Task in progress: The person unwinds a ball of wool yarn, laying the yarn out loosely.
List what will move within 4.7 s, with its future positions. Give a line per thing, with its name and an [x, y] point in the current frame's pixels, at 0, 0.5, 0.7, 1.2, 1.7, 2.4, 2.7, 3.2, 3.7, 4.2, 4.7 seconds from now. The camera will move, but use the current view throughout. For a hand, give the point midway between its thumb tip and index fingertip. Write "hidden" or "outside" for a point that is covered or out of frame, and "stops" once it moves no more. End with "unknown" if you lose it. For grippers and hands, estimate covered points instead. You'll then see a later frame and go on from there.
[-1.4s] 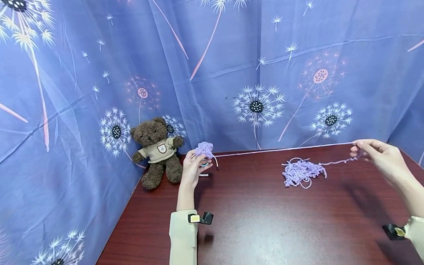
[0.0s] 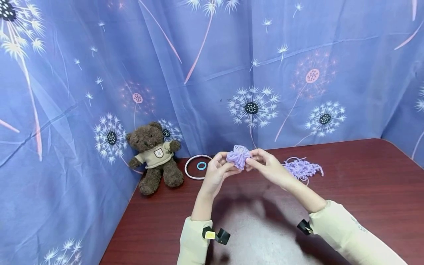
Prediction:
purple yarn ball: [239, 157] [246, 163] [245, 164] [237, 163] [220, 156] [213, 156] [209, 155] [209, 154] [222, 156] [232, 158] [233, 158]
left hand: [237, 160] [247, 163] [246, 163] [239, 163] [222, 158] [215, 157] [211, 156] [211, 155] [224, 157] [233, 160] [234, 159]
right hand: [250, 159] [254, 163] [254, 166] [258, 161] [292, 153] [334, 137] [347, 139] [350, 145] [311, 155] [255, 166] [239, 175]

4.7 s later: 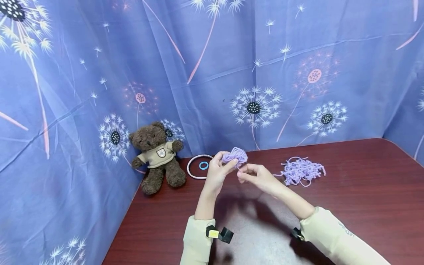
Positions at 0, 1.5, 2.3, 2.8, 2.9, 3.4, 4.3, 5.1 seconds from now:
purple yarn ball: [236, 157] [218, 153] [203, 151] [213, 152] [214, 152] [220, 153] [227, 155] [213, 153]
left hand: [237, 159] [218, 154] [204, 153] [213, 154] [215, 154] [220, 155] [226, 156] [213, 152]
right hand: [242, 174] [339, 145] [361, 144] [353, 150] [350, 151] [296, 152] [256, 173] [263, 180]

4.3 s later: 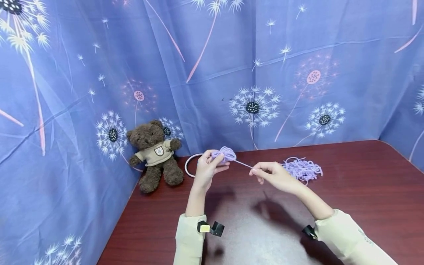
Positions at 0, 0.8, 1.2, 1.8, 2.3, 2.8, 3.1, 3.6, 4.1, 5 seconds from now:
purple yarn ball: [225, 155] [211, 152] [232, 178] [296, 182] [293, 184] [290, 183] [263, 170] [246, 164] [228, 157] [241, 162]
left hand: [224, 155] [212, 151] [223, 156] [264, 176] [294, 185] [285, 183] [260, 167] unknown
right hand: [254, 173] [261, 180] [281, 155] [276, 145] [285, 135] [315, 127] [330, 135] [331, 147] [334, 152] [256, 168]

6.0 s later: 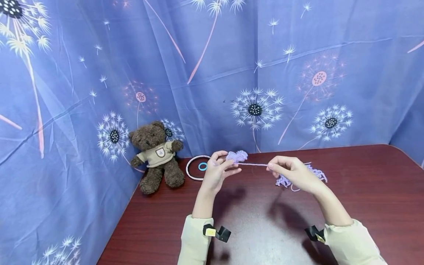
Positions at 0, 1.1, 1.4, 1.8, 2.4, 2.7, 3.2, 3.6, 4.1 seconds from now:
purple yarn ball: [237, 157] [250, 175] [264, 187] [252, 173] [224, 162] [213, 156] [217, 154] [228, 157] [242, 163]
left hand: [232, 157] [251, 168] [267, 184] [253, 177] [227, 161] [216, 155] [217, 154] [229, 156] [242, 161]
right hand: [271, 168] [309, 148] [316, 143] [323, 141] [337, 138] [344, 137] [334, 143] [291, 153] [254, 174]

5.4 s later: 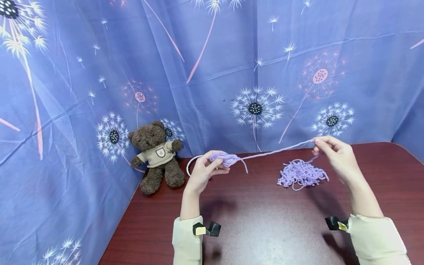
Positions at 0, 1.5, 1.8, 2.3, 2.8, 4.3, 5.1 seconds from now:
purple yarn ball: [225, 160] [245, 166] [243, 165] [249, 178] [248, 179] [237, 163] [250, 170]
left hand: [227, 157] [245, 163] [243, 163] [251, 175] [252, 173] [238, 161] [251, 173]
right hand: [315, 142] [260, 172] [263, 172] [280, 157] [286, 153] [263, 169] [265, 169]

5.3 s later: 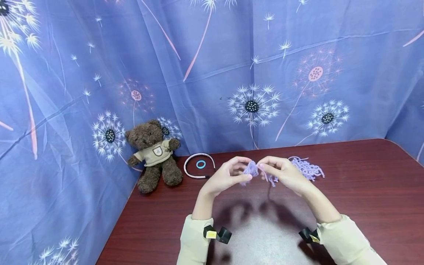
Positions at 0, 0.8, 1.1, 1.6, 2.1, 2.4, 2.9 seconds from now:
purple yarn ball: [250, 171] [230, 163] [225, 161] [224, 153] [239, 157] [251, 161] [256, 161]
left hand: [253, 170] [228, 159] [223, 158] [220, 154] [233, 157] [246, 161] [250, 163]
right hand: [261, 168] [274, 156] [289, 148] [289, 152] [262, 168] [252, 172] [255, 172]

